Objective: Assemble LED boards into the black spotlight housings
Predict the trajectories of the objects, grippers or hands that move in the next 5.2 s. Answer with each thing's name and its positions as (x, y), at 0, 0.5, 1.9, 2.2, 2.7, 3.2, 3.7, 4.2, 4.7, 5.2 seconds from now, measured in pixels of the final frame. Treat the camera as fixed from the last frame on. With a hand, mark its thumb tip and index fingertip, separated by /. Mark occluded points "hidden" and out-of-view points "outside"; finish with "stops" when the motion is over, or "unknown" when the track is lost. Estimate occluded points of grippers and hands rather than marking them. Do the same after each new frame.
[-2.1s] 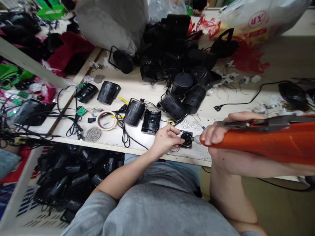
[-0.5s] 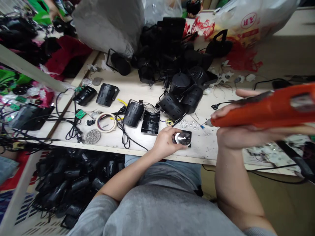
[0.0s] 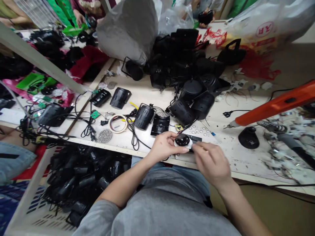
round LED board module with wires: (183, 142) (184, 132) (158, 131) (159, 131) (159, 132) stops
open black housing half: (160, 125) (161, 126) (153, 136) (154, 136) (154, 137) (156, 137) stops
left hand: (190, 151)/(180, 140) (166, 136)/(157, 125) (160, 145)/(145, 129) (160, 145)/(145, 129) (161, 145)/(147, 128) (161, 145)/(149, 128) (164, 146)/(149, 126) (165, 147)/(149, 127) stops
right hand: (199, 149)/(196, 143) (189, 135)/(189, 137) (160, 132)/(163, 130) (161, 132)/(164, 130) (162, 132)/(164, 130) (163, 131)/(165, 130) (164, 131)/(165, 131) (164, 132)/(164, 131) (167, 134)/(164, 131) (167, 134)/(163, 132)

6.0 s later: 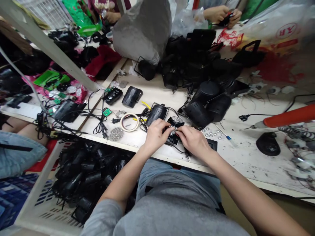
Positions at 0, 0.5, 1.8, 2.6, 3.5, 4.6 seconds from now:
black power cord with plug: (187, 152) (187, 152) (187, 152) (187, 152) (188, 144) (188, 144)
left hand: (172, 126)/(171, 126) (171, 126)/(170, 126) (165, 138)/(166, 132) (166, 139)/(172, 138) (170, 139)/(172, 139) (173, 141)/(175, 141)
right hand: (178, 131)/(177, 133) (184, 130)/(181, 132) (176, 135)/(172, 135) (176, 150)/(171, 142) (189, 135)/(186, 133) (190, 141)/(189, 139)

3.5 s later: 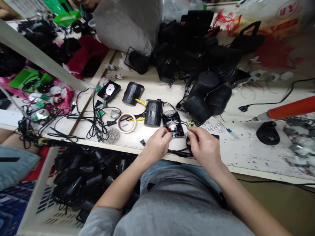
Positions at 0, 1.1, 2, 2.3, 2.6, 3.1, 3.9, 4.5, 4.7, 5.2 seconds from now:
black power cord with plug: (188, 142) (189, 141) (189, 142) (188, 142) (188, 144) (187, 145) (185, 148) (193, 152) stops
left hand: (170, 137)/(172, 138) (173, 140)/(175, 139) (173, 141)/(175, 140) (171, 141)/(175, 142) (171, 142)/(175, 143) (171, 140)/(174, 144) (171, 140)/(172, 142) (166, 140)/(168, 141) (161, 140)/(166, 138) (161, 140)/(167, 138)
right hand: (190, 132)/(186, 130) (191, 139)/(190, 136) (190, 138)/(184, 134) (190, 138)/(182, 132) (186, 139)/(183, 139) (181, 137)/(180, 137) (183, 141)/(181, 137) (178, 142)/(175, 141) (176, 133)/(172, 131) (170, 133)/(164, 133)

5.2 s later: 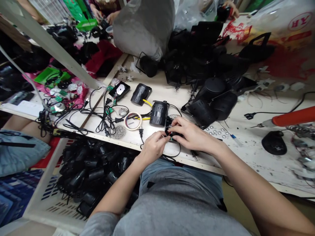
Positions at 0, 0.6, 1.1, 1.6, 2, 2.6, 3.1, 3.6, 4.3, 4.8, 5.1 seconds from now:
open black housing half: (172, 128) (173, 128) (173, 127) (175, 126) (173, 128) (176, 132) (174, 126) (177, 125) (177, 126) (177, 128) (176, 133)
left hand: (165, 139)/(170, 137) (168, 140)/(172, 137) (170, 140)/(172, 136) (171, 140)/(174, 135) (171, 140)/(173, 136) (169, 138)/(171, 137) (172, 140)/(173, 134) (168, 131)/(169, 132) (171, 135)/(173, 132) (175, 138)/(174, 133) (172, 138)/(171, 134)
right hand: (174, 133)/(167, 133) (172, 132)/(172, 136) (177, 132)/(173, 135) (177, 133)/(174, 135) (178, 133)/(173, 136) (156, 120)/(152, 106) (178, 128)/(172, 129) (179, 134)/(173, 135) (178, 136)/(174, 137) (173, 116)/(169, 111) (154, 125)/(153, 103)

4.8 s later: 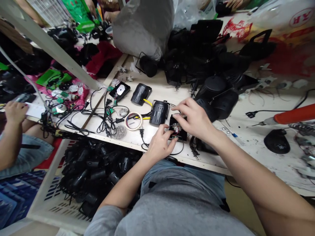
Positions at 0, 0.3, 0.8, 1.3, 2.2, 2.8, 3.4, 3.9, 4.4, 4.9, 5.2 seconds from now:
curved black housing cover with bracket: (159, 113) (158, 113) (166, 99) (178, 125) (179, 126) (179, 127) (179, 126) (180, 126) (179, 125) (175, 128) (175, 131)
left hand: (176, 138)/(175, 132) (173, 138)/(171, 134) (161, 137)/(162, 137) (164, 138)/(166, 128) (171, 141)/(170, 123) (170, 141)/(170, 123) (176, 124)/(167, 114) (177, 126)/(168, 116) (181, 128)/(168, 115) (179, 130)/(165, 110) (174, 153)/(168, 113)
right hand: (173, 116)/(169, 111) (155, 125)/(153, 103) (164, 116)/(164, 83) (178, 141)/(172, 114) (178, 141)/(173, 114) (178, 141)/(173, 114) (176, 142)/(174, 113) (175, 141)/(174, 113) (176, 142)/(173, 114) (177, 146)/(168, 117) (179, 147)/(169, 120)

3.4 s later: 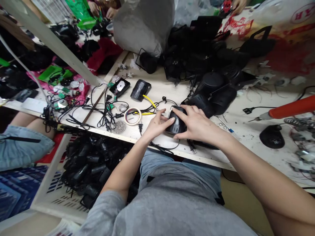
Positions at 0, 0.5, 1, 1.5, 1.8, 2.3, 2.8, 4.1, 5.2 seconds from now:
curved black housing cover with bracket: (177, 121) (178, 121) (177, 120) (173, 123) (173, 125) stops
left hand: (174, 119)/(166, 110) (175, 120)/(167, 112) (179, 123)/(167, 111) (177, 125)/(163, 106) (171, 146)/(166, 108) (171, 141)/(165, 108) stops
right hand: (174, 136)/(173, 108) (173, 135)/(173, 108) (174, 136)/(171, 109) (174, 140)/(166, 111) (176, 141)/(167, 114) (176, 137)/(168, 113) (176, 138)/(168, 113) (177, 135)/(171, 113) (175, 141)/(166, 120)

